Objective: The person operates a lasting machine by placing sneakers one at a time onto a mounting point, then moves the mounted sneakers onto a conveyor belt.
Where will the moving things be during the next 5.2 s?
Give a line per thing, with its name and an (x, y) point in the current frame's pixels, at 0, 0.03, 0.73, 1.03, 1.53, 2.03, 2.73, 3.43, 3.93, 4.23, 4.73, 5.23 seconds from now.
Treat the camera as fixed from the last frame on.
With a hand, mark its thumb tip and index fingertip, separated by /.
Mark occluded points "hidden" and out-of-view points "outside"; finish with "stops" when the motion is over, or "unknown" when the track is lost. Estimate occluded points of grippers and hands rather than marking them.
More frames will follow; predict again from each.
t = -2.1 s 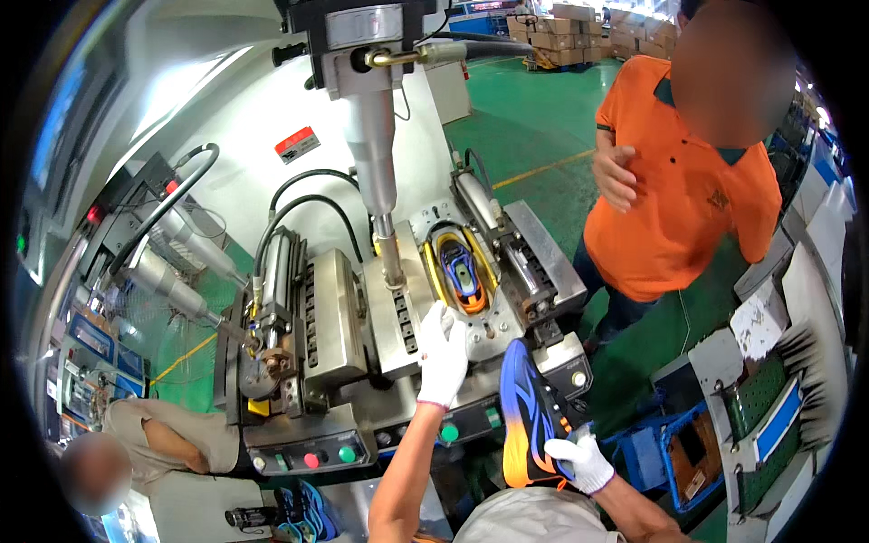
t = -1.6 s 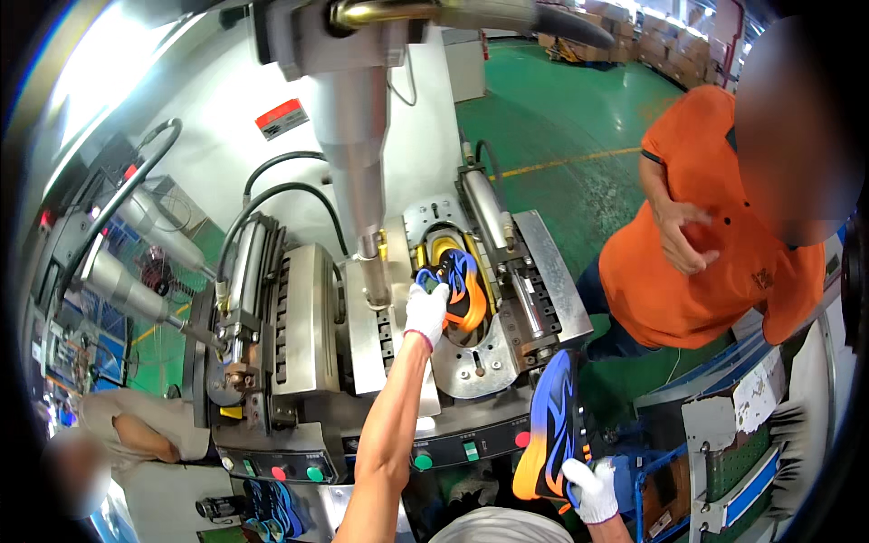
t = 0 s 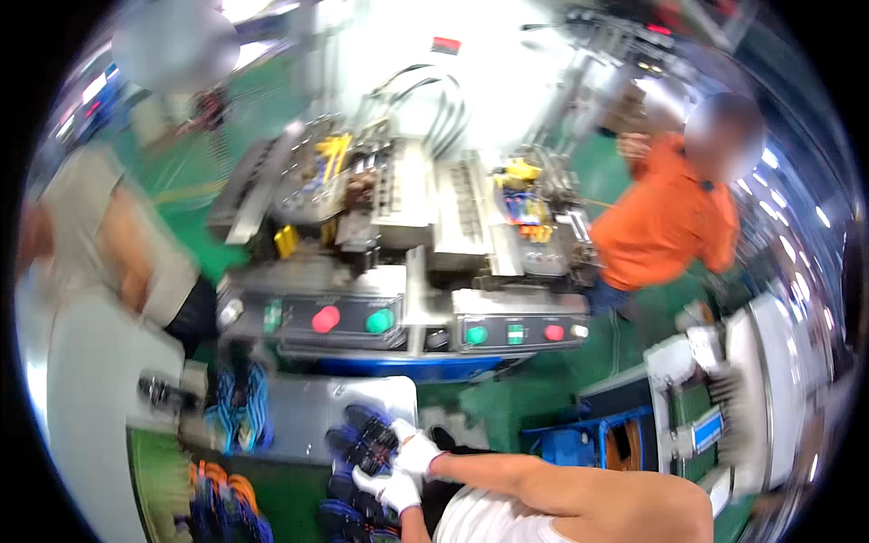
black, blue and orange sneaker: (356, 452) (354, 453) (605, 424) (707, 409) (713, 391) stops
black, blue and orange sneaker: (375, 426) (371, 427) (613, 451) (693, 479) (720, 442) stops
black, blue and orange sneaker: hidden hidden hidden hidden hidden (254, 510) (306, 493) (450, 315) (453, 334) (469, 333) (479, 321) (486, 312)
left hand: (390, 462)/(354, 466) (390, 463)/(353, 466) (576, 452)/(573, 420) (680, 427)/(689, 399) (631, 430)/(634, 412) (264, 526)/(249, 538) (297, 500)/(288, 494) (506, 283)/(506, 260) (409, 319)/(412, 301) (352, 424)/(336, 409) (334, 330)/(321, 306) (341, 203)/(313, 178)
right hand: (389, 453)/(388, 428) (388, 451)/(390, 427) (609, 466)/(605, 470) (679, 481)/(686, 488) (684, 419)/(700, 407) (494, 435)/(488, 407) (360, 497)/(334, 466) (505, 358)/(483, 342) (496, 341)/(474, 329) (503, 340)/(486, 337) (509, 341)/(489, 328) (513, 341)/(498, 320)

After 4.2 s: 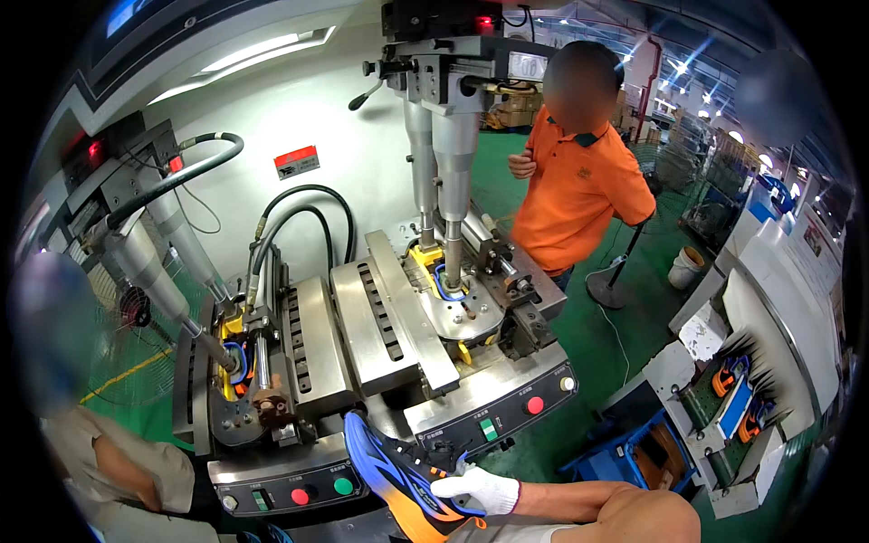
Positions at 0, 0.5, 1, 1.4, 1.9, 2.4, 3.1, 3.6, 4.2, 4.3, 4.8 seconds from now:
black, blue and orange sneaker: (447, 280) (447, 280) (447, 280) (447, 280) (447, 280) (447, 280) (447, 280) (447, 280) (447, 280) (447, 280) (420, 311)
black, blue and orange sneaker: (238, 367) (238, 367) (247, 352) (230, 369) outside outside stops
black, blue and orange sneaker: (405, 481) (407, 469) (417, 450) (385, 433) (257, 361) (265, 353) (224, 365) stops
black, blue and orange sneaker: outside outside outside outside outside outside outside outside (506, 448) (535, 428) (557, 413)
left hand: outside (288, 511)/(269, 495) (262, 368)/(228, 354) (233, 378)/(206, 368) outside outside unknown
right hand: (433, 486)/(418, 485) (442, 483)/(421, 472) (449, 478)/(434, 452) (409, 451)/(400, 428) (249, 365)/(250, 357) (253, 352)/(256, 352) (368, 535)/(341, 504) outside (522, 468)/(515, 456) (547, 450)/(539, 432) (568, 445)/(566, 430)

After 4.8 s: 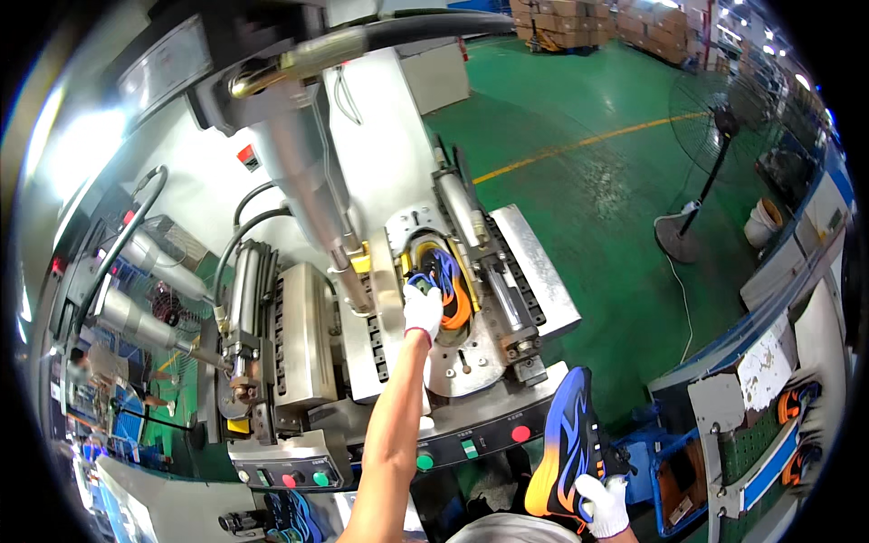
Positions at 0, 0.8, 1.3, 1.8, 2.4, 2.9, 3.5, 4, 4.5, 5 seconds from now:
black, blue and orange sneaker: (445, 286) (388, 530) (379, 528) (373, 525) (591, 542) (777, 493) outside outside outside hidden
black, blue and orange sneaker: outside outside outside (374, 542) (552, 525) (787, 440) (706, 516) (706, 516) (706, 516) hidden
black, blue and orange sneaker: (576, 448) (447, 284) (376, 298) stops
black, blue and orange sneaker: outside outside outside outside outside outside outside outside outside (359, 510)
left hand: (438, 293)/(417, 286) outside outside (411, 541)/outside outside/(529, 518) (751, 442)/(762, 406) outside outside outside (278, 502)/(249, 492)
right hand: (576, 488)/(582, 468) (445, 280)/(455, 279) (424, 446)/(407, 418) (407, 531)/(420, 514) outside/(586, 532) (757, 492)/(769, 500) (544, 501)/(551, 473) outside/(472, 523) outside (388, 512)/(377, 494)

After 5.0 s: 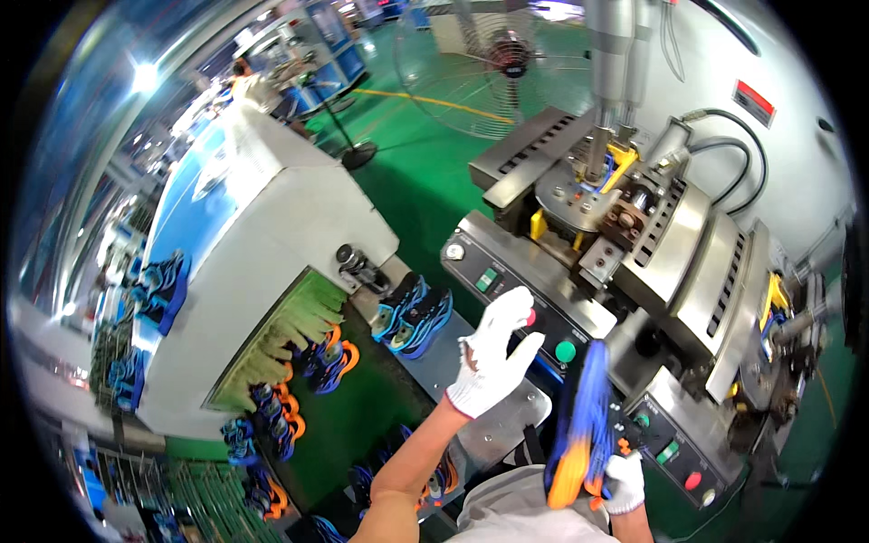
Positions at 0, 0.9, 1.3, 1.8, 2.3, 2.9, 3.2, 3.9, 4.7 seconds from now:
black, blue and orange sneaker: (597, 172) (597, 172) (597, 172) (597, 172) (593, 190) (477, 294) (454, 404) (449, 413) (449, 413)
black, blue and orange sneaker: (584, 428) (621, 398) (631, 403) (642, 382) (656, 385) (570, 199) (604, 212) (594, 177) (594, 177)
black, blue and orange sneaker: (287, 434) (287, 434) (287, 434) (287, 434) (287, 434) (287, 434) (287, 434) (287, 434) (300, 422)
left hand: (535, 343)/(527, 302) (502, 389)/(495, 366) (516, 347)/(516, 320) (562, 237)/(569, 216) (592, 206)/(585, 170) (470, 328)/(440, 293) (461, 417)/(452, 415) (425, 424)/(402, 411) (298, 425)/(295, 423)
right hand: (606, 457)/(600, 426) (645, 436)/(631, 415) (635, 443)/(630, 419) (639, 433)/(638, 397) (637, 443)/(651, 418) (583, 199)/(587, 194) (595, 197)/(605, 195) (556, 321)/(564, 279) (439, 450)/(458, 421)

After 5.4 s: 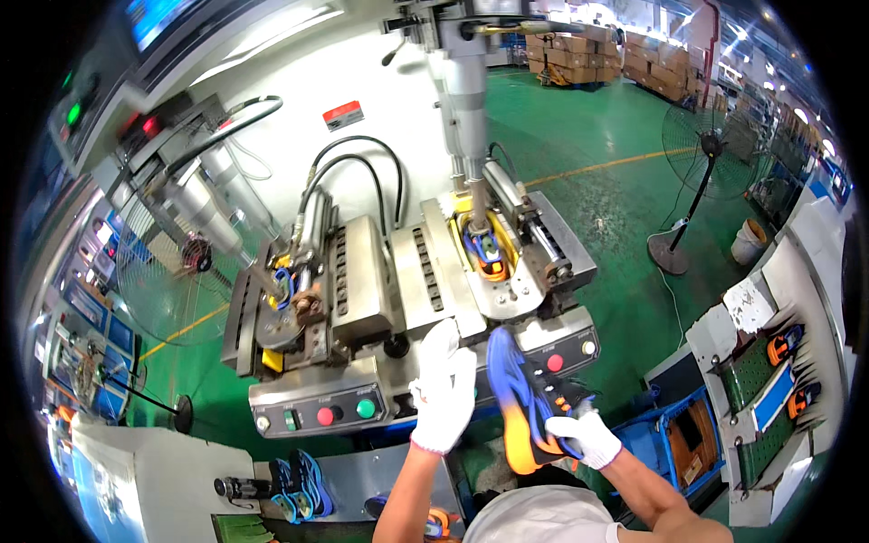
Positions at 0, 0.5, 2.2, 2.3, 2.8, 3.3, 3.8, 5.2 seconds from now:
black, blue and orange sneaker: hidden hidden (397, 510) (393, 507) (533, 461) (767, 374) (769, 375) hidden
black, blue and orange sneaker: (483, 250) (475, 243) (415, 478) (406, 481) (582, 474) (776, 448) hidden hidden
black, blue and orange sneaker: (532, 403) (600, 363) (486, 232) stops
black, blue and orange sneaker: outside outside outside outside outside outside outside (398, 478)
left hand: (471, 358)/(454, 327) (489, 261)/(458, 249) (440, 503)/(412, 518) (433, 507)/(407, 517) (536, 503)/(512, 479) (747, 397)/(752, 361) (597, 447)/(589, 437) (335, 498)/(308, 485)
right hand: (546, 427)/(544, 407) (606, 405)/(612, 394) (450, 496)/(446, 479) (436, 499)/(439, 487) (578, 485)/(583, 494) (763, 453)/(780, 456) (696, 398)/(706, 379) (404, 494)/(395, 475)

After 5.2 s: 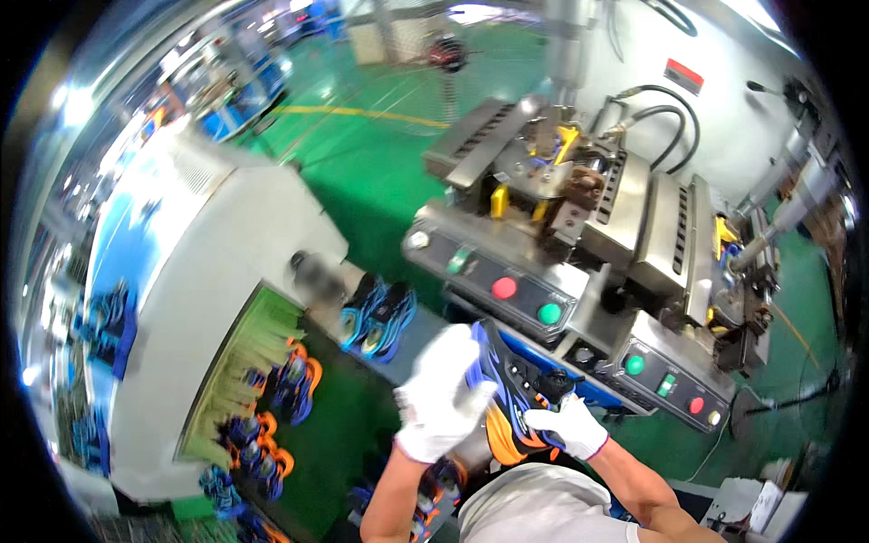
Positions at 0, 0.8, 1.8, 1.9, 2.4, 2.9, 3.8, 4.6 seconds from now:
black, blue and orange sneaker: (550, 152) (550, 152) (550, 152) (550, 152) (550, 152) (547, 160) (447, 395) (476, 405)
black, blue and orange sneaker: (509, 394) (604, 354) (608, 357) (607, 355) (628, 339) (628, 320) (568, 176) (522, 177)
left hand: (482, 385)/(474, 353) (499, 334)/(487, 306) (495, 344)/(486, 318) (499, 331)/(494, 306) (526, 197)/(523, 172) (539, 166)/(527, 136) (470, 423)/(439, 418) (271, 479)/(262, 483)
right hand: (524, 420)/(523, 394) (630, 387)/(620, 365) (624, 389)/(617, 369) (623, 389)/(617, 368) (641, 368)/(638, 336) (634, 357)/(637, 328) (534, 173)/(535, 175) (551, 364)/(549, 322)

